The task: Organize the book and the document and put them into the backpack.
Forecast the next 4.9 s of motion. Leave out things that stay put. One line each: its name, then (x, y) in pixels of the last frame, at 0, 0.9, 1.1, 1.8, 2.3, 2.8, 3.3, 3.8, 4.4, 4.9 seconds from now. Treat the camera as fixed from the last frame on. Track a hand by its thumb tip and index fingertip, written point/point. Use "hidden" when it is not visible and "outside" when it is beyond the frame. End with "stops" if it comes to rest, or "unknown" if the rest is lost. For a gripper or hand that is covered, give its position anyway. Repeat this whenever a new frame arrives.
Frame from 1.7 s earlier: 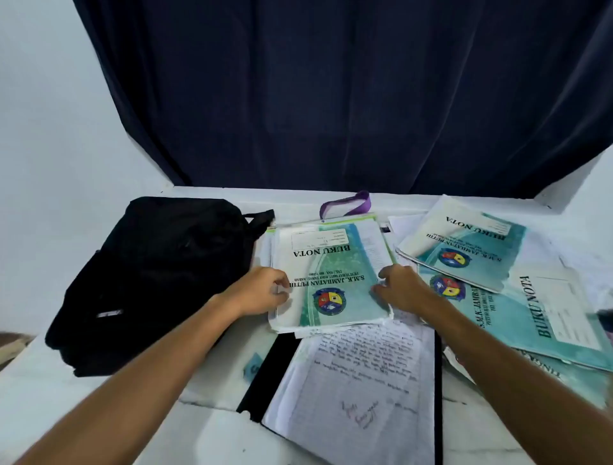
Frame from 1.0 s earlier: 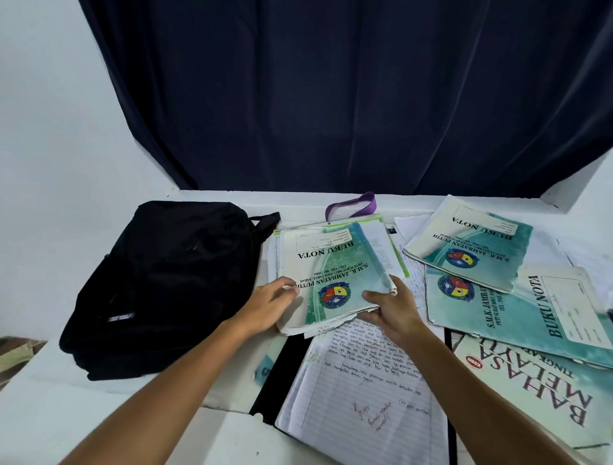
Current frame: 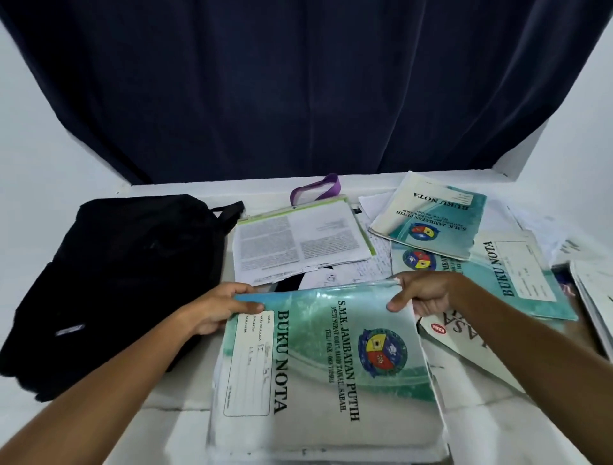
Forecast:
teal Buku Nota notebook: (326, 372) (340, 338) (340, 338) (340, 338) (340, 338) hidden hidden hidden hidden hidden
teal Buku Nota notebook: (429, 215) (429, 215) (429, 215) (442, 203) (373, 282) (341, 383) (321, 387) (350, 345) stops
teal Buku Nota notebook: (488, 273) (488, 273) (488, 273) (488, 273) (488, 273) (488, 273) (488, 273) (488, 273) (484, 264) (481, 261)
left hand: (264, 314)/(261, 306) (387, 259)/(383, 248) (428, 264)/(422, 249) (413, 222)/(402, 218) (355, 188)/(334, 157) (291, 327)/(291, 318) (296, 327)/(281, 305) (413, 252)/(397, 248) (408, 229)/(401, 244) (406, 227)/(402, 242)
right hand: (393, 319)/(370, 306) (482, 264)/(480, 263) (480, 245)/(474, 252) (468, 232)/(460, 221) (472, 241)/(424, 236) (393, 304)/(370, 309) (382, 321)/(369, 306) (536, 259)/(527, 261) (558, 241)/(560, 252) (539, 262)/(523, 242)

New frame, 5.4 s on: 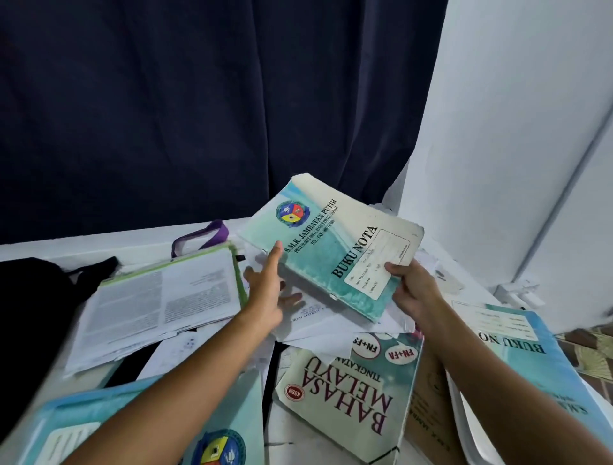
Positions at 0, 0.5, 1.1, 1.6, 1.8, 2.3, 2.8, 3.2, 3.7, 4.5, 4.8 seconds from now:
teal Buku Nota notebook: (333, 244) (288, 248) (243, 322) (163, 356) (142, 415) outside (232, 413) stops
teal Buku Nota notebook with doodled cover: (527, 369) (527, 369) (527, 369) (527, 369) (527, 369) (527, 369) (527, 369) (527, 369) (553, 410) (549, 365) (404, 369)
left hand: (285, 241)/(269, 260) (266, 259)/(253, 242) (205, 287)/(233, 258) (3, 319)/(65, 327) (20, 385)/(46, 383) outside (106, 429)/(99, 380) (405, 411)/(388, 375) (504, 391)/(478, 359) (455, 264)/(432, 236) (388, 279)/(353, 248)
right hand: (382, 273)/(383, 250) (351, 263)/(357, 252) (285, 246)/(275, 235) (227, 328)/(228, 307) (195, 391)/(204, 361) (218, 449)/(253, 443) (272, 398)/(300, 422) (563, 429)/(565, 443) outside outside/(592, 343) (510, 367)/(463, 323)

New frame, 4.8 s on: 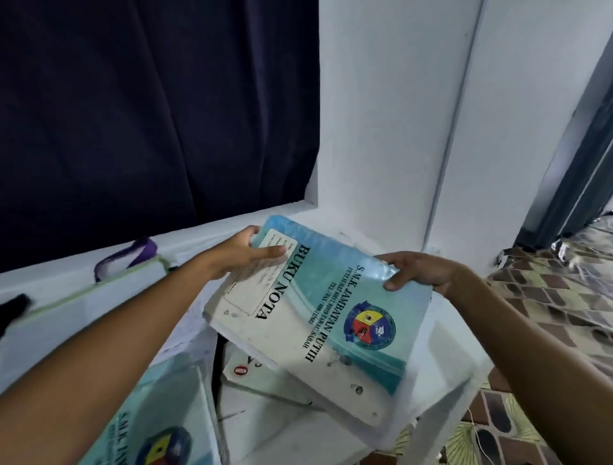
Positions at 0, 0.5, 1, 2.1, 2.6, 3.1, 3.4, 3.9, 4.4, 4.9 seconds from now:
teal Buku Nota notebook with doodled cover: (321, 321) (156, 395) outside outside outside stops
black backpack: (11, 312) (11, 312) (11, 312) (11, 312) (11, 312) (11, 312) (11, 312) outside outside outside
left hand: (291, 249)/(269, 236) (51, 391)/(66, 352) outside outside outside outside outside outside outside outside
right hand: (384, 294)/(358, 275) (206, 322)/(190, 315) (161, 380)/(154, 367) (182, 392)/(202, 379) (85, 389)/(103, 367) outside outside outside outside outside

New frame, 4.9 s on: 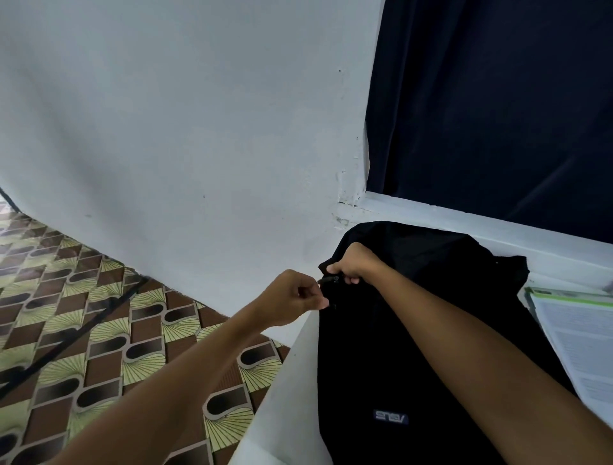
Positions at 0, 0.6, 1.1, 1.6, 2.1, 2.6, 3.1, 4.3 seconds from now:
black backpack: (436, 350) (441, 396) (450, 400) (455, 397) (457, 400) (441, 395) (448, 391) (444, 390)
left hand: (325, 301)/(322, 306) (306, 362)/(292, 356) (335, 329)/(321, 363) (335, 328)/(301, 349) outside/(414, 440) outside/(344, 457) outside outside
right hand: (328, 269)/(344, 277) (318, 366)/(319, 357) (300, 378)/(321, 382) outside outside outside outside (542, 317)/(535, 319)

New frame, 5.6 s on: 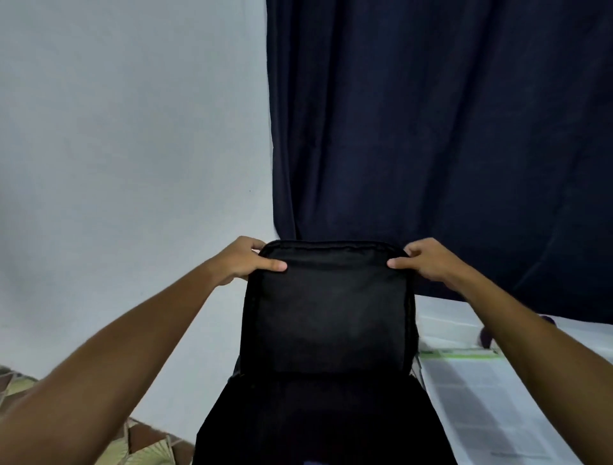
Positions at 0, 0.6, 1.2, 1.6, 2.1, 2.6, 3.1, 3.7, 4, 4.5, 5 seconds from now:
black backpack: (328, 369) (326, 373) (324, 394) (329, 406) (297, 419) stops
left hand: (291, 269)/(278, 262) (294, 290)/(278, 261) (298, 365)/(316, 311) (331, 365)/(338, 310) outside/(535, 458) outside outside outside outside outside outside
right hand: (382, 263)/(418, 257) (357, 299)/(366, 288) (328, 358)/(325, 311) (345, 358)/(343, 313) outside outside outside outside outside outside outside

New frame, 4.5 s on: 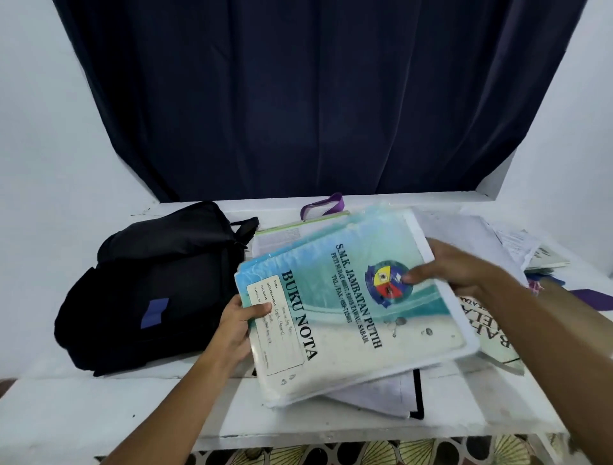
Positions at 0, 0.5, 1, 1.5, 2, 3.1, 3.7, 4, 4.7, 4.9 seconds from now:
teal Buku Nota notebook with doodled cover: (350, 302) (355, 254) (353, 277) (350, 275) (347, 269) (360, 271) (355, 244) (345, 206) (306, 255) (284, 268)
left hand: (274, 310)/(266, 293) (324, 228)/(292, 191) (320, 248)/(306, 232) (319, 249)/(304, 229) (318, 267)/(311, 241) (333, 284)/(322, 268) (295, 233)/(278, 224) (294, 245)/(292, 240) (245, 254)/(248, 245) (221, 259)/(231, 256)
right hand: (401, 293)/(386, 256) (370, 196)/(342, 186) (357, 191)/(351, 174) (402, 266)/(395, 252) (384, 266)/(388, 248) (388, 283)/(389, 267) (378, 251)/(381, 244) (360, 223)/(360, 218) (414, 205)/(374, 220) (359, 269)/(336, 257)

